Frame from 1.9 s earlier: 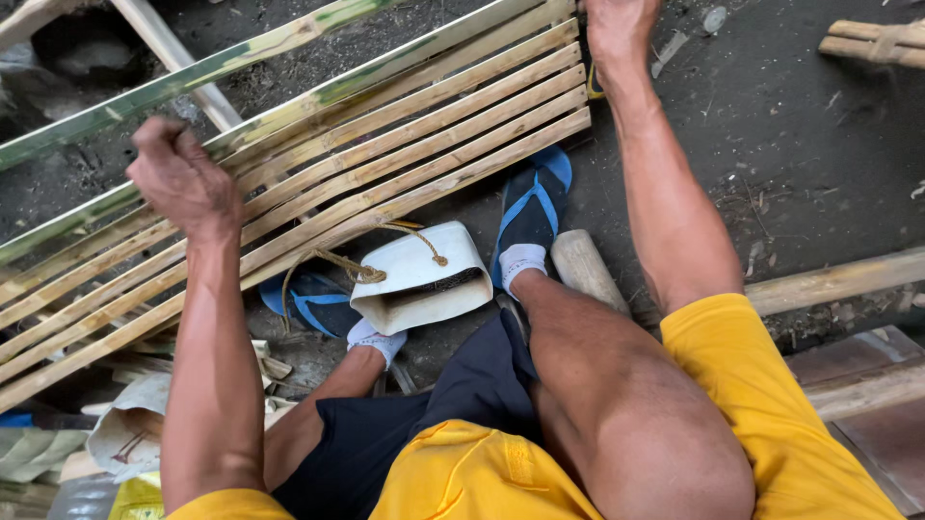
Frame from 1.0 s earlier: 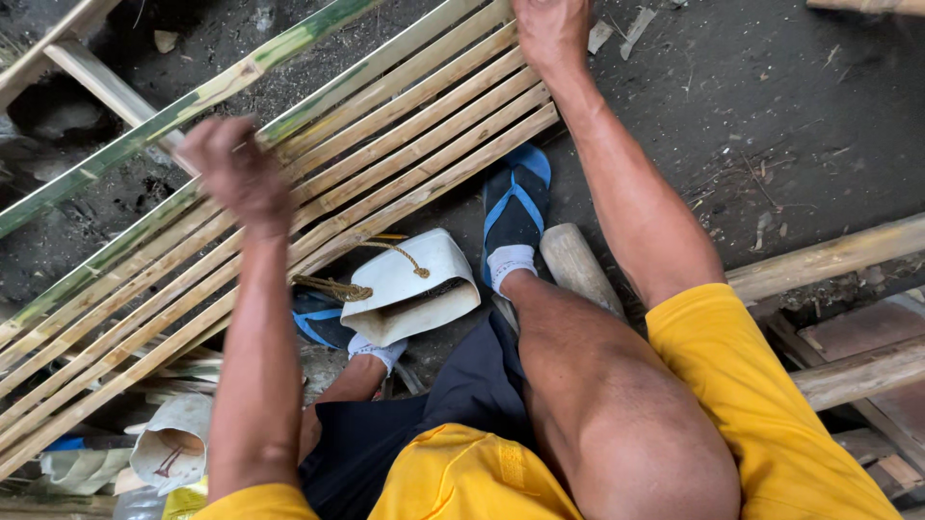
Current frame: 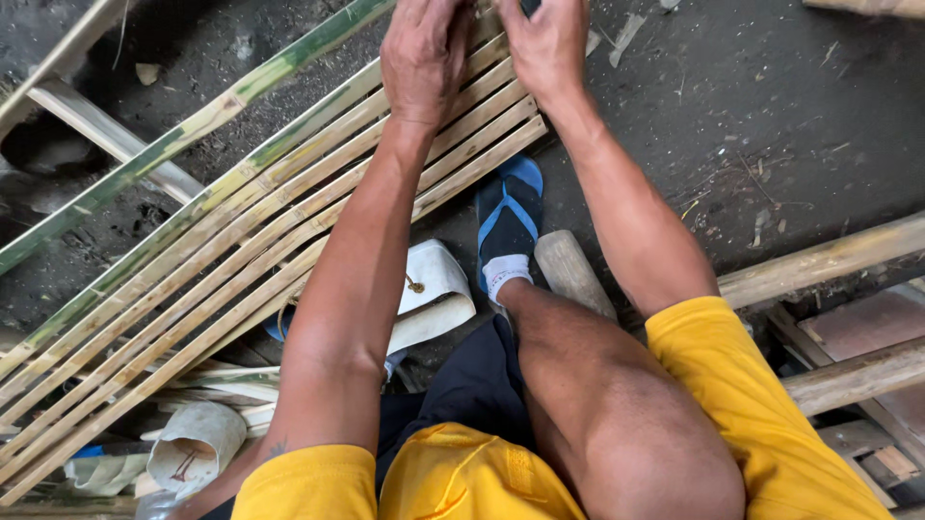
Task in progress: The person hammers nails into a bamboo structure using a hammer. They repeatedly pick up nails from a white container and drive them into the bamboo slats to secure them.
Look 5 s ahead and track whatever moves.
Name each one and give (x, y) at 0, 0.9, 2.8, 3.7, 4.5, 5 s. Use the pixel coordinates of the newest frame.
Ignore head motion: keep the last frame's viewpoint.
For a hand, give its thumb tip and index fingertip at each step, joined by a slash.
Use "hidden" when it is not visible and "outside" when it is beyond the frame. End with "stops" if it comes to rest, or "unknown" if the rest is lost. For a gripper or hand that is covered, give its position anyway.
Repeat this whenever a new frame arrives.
claw hammer with yellow and black handle: (530, 7) (539, 68) hidden (524, 57) (531, 65) (582, 34)
green bamboo slat: (149, 159) (149, 159) (149, 159) (183, 188) (193, 183) (195, 184)
left hand: (465, 13)/outside (466, 13)/outside (423, 337)/(457, 314) (213, 105)/(218, 110) outside outside
right hand: outside (540, 118)/(545, 108) unknown

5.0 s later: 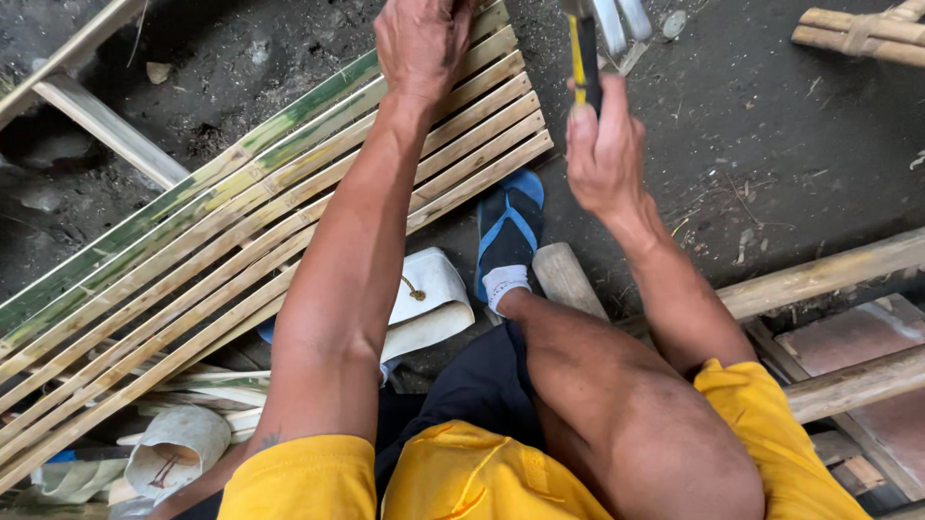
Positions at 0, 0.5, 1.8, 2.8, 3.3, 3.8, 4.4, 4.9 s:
claw hammer with yellow and black handle: (585, 61) (585, 90) (551, 46) hidden hidden (469, 90) stops
green bamboo slat: (198, 183) (196, 183) (173, 203) stops
green bamboo slat: hidden hidden hidden hidden hidden outside outside (116, 189)
left hand: (465, 2)/outside outside outside (430, 306)/(434, 279) (398, 373)/(403, 365) (369, 318)/(370, 311) (271, 223)/(269, 220) (191, 119)/(193, 117)
right hand: (582, 101)/(576, 81) (567, 118)/(568, 90) (561, 85)/(574, 67) unknown

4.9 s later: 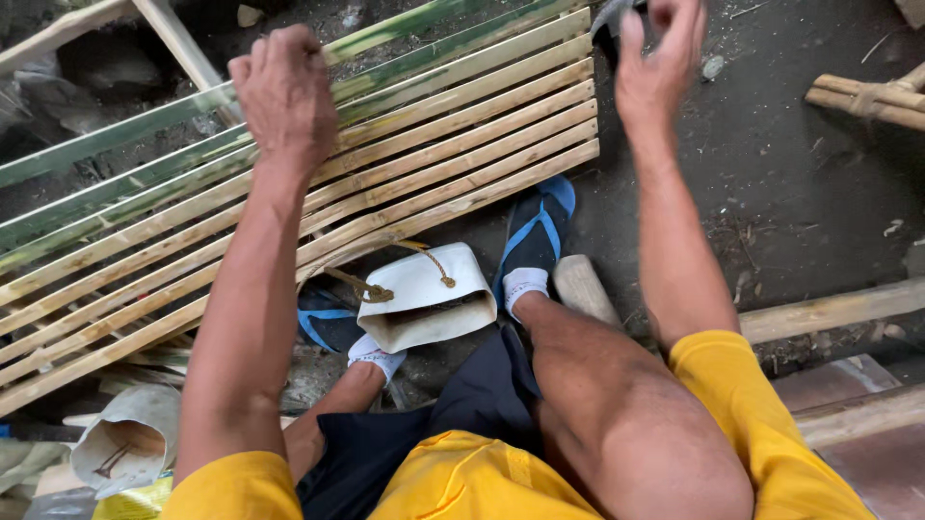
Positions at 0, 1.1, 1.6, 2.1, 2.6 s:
claw hammer with yellow and black handle: (613, 32) (613, 32) (613, 32) (692, 5) (715, 23)
green bamboo slat: (220, 97) (210, 128) (231, 125) (254, 105) (254, 104)
left hand: (311, 49)/(314, 48) (295, 78)/(290, 76) (361, 42)/(362, 40) outside outside

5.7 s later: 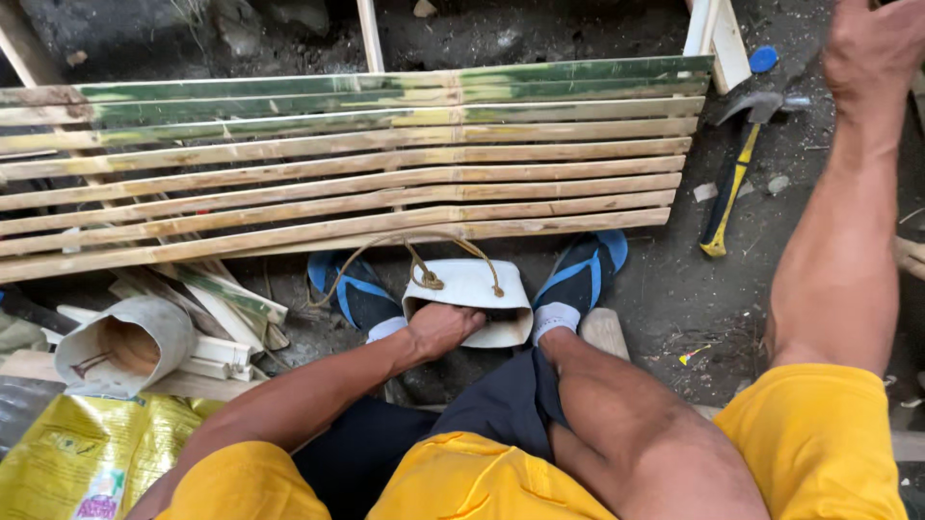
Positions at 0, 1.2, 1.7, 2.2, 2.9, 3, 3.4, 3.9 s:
claw hammer with yellow and black handle: (737, 170) (737, 170) (737, 170) (737, 170) (785, 169) (758, 165) (734, 147) (811, 182)
green bamboo slat: hidden (404, 61) (408, 60) (423, 55) (426, 57) (427, 53) (424, 54) (436, 50)
left hand: (466, 327)/(471, 319) (521, 35)/(526, 35) (524, 42)/(525, 35) (707, 51)/(692, 53) (696, 62)/(676, 65) (697, 65)/(678, 68) (701, 64)/(678, 60) (680, 57)/(673, 50)

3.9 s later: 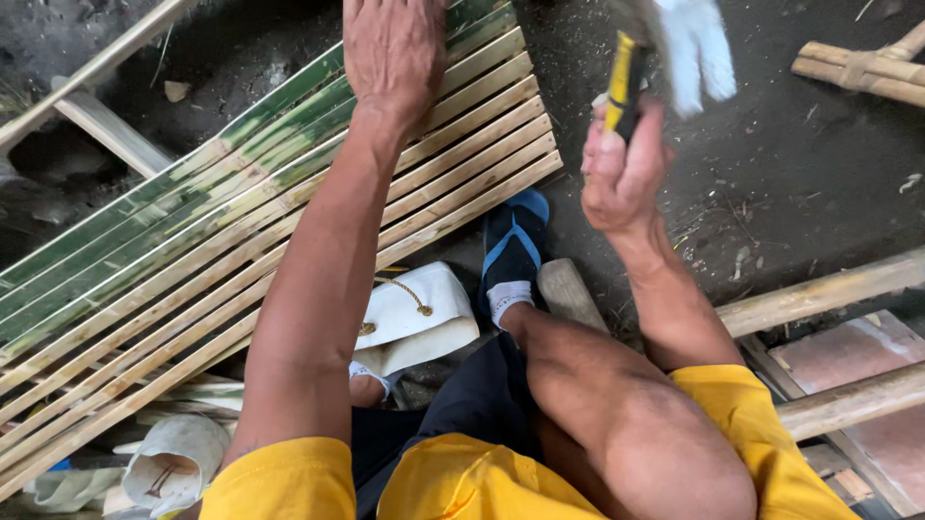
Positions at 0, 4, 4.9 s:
claw hammer with yellow and black handle: (629, 75) (585, 42) hidden
dark green bamboo slat: hidden (142, 200) (157, 181)
left hand: (431, 7)/(423, 1) (301, 202)/(316, 186) (214, 99)/(211, 94)
right hand: (607, 130)/(604, 115) (575, 64)/(602, 46) unknown

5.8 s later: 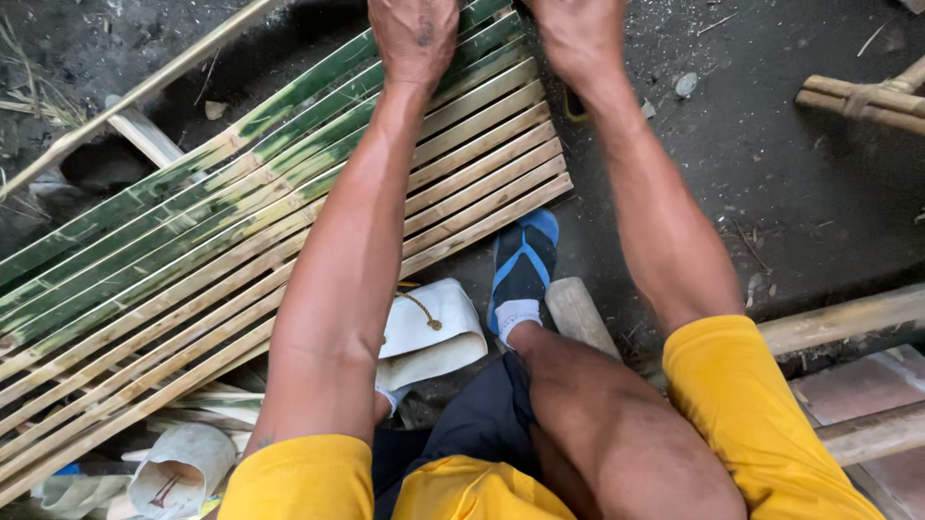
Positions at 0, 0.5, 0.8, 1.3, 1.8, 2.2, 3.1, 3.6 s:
claw hammer with yellow and black handle: hidden (580, 68) (579, 57) (606, 66) (574, 18) (598, 42) (608, 30) (608, 30)
dark green bamboo slat: (188, 167) (192, 160) (194, 162) (195, 165) (196, 163) (192, 154) (210, 154) (210, 154)

